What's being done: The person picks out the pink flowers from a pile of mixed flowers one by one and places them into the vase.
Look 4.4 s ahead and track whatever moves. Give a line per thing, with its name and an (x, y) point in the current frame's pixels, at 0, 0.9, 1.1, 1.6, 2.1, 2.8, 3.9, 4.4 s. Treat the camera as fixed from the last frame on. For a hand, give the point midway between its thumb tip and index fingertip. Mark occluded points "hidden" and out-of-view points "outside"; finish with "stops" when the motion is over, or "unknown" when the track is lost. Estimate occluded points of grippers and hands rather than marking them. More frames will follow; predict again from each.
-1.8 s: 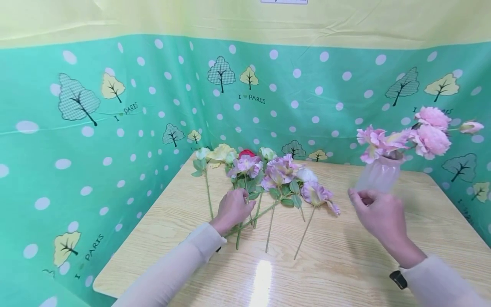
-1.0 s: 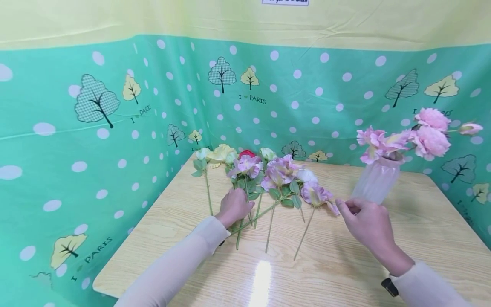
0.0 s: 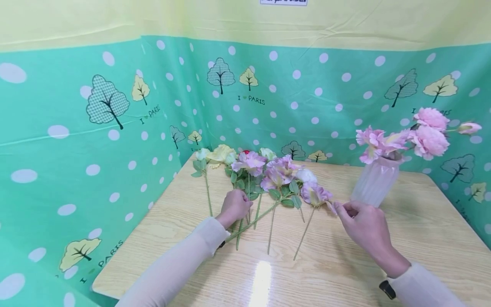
pink iris flower: (250, 164) (262, 150) (268, 150) (283, 151) (294, 154) (306, 155) (324, 160) (327, 163)
left hand: (247, 207) (256, 197) (260, 198) (271, 201) (279, 203) (288, 205) (300, 208) (301, 209)
right hand: (337, 210) (336, 209) (334, 209) (331, 208) (324, 204) (316, 196) (307, 184) (310, 185)

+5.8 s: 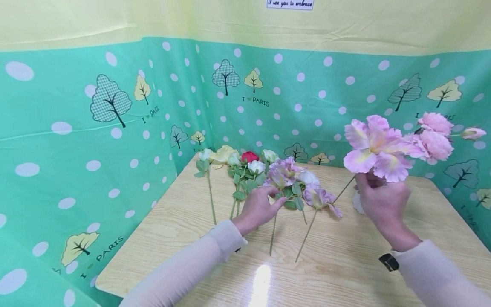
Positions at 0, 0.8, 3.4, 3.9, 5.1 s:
pink iris flower: (377, 152) (413, 132) (402, 148) (403, 149) (404, 152)
left hand: (282, 197) (276, 197) (272, 199) (272, 199) (275, 205)
right hand: (363, 168) (397, 146) (399, 161) (400, 163) (361, 192)

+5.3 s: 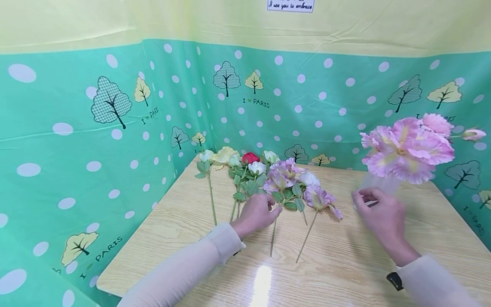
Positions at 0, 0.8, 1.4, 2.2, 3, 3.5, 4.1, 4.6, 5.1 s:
pink iris flower: (279, 178) (279, 178) (280, 179) (283, 169) (290, 156) (302, 154) (319, 156) (327, 157) (334, 158)
left hand: (276, 210) (274, 224) (267, 227) (261, 217) (273, 209) (283, 212) (297, 217) (304, 220) (306, 221)
right hand: (355, 195) (341, 204) (339, 206) (337, 207) (333, 206) (333, 206) (326, 204) (320, 197) (316, 192)

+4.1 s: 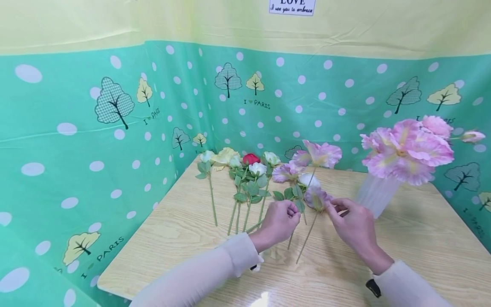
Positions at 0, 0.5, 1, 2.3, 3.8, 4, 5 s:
pink iris flower: (320, 157) (328, 158) (335, 159) (363, 152) hidden (436, 102) (416, 133)
left hand: (297, 218) (305, 221) (307, 222) (304, 220) (298, 217) stops
right hand: (327, 205) (320, 198) (317, 193) (351, 179) unknown

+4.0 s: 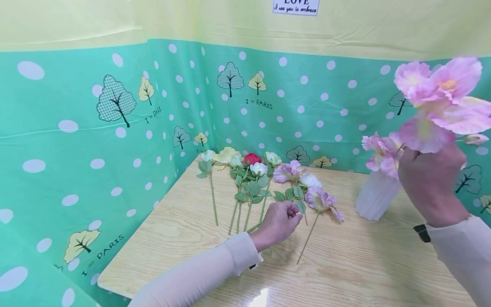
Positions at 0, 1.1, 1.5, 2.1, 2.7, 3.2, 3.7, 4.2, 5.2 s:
pink iris flower: (440, 104) (419, 134) (413, 143) (410, 145) stops
left hand: (299, 218) (296, 218) (292, 218) (291, 218) (292, 217) (294, 214) (297, 206) (298, 205) (303, 210)

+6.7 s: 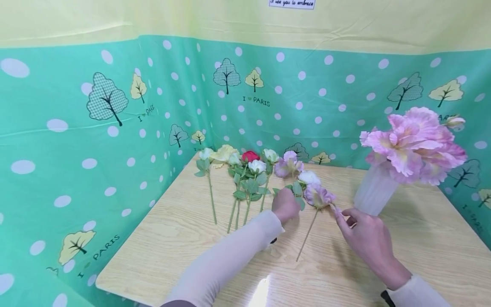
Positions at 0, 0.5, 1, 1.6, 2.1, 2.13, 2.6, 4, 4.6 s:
pink iris flower: (289, 165) (293, 155) (298, 151) (304, 152) (317, 156) (319, 157) (329, 161) (336, 161) (344, 154)
left hand: (293, 209) (286, 205) (286, 206) (293, 210) (300, 217) (301, 218) (307, 225) (311, 229) (301, 215)
right hand: (338, 216) (337, 216) (336, 215) (334, 214) (333, 212) (333, 212) (329, 207) (326, 190) (348, 180)

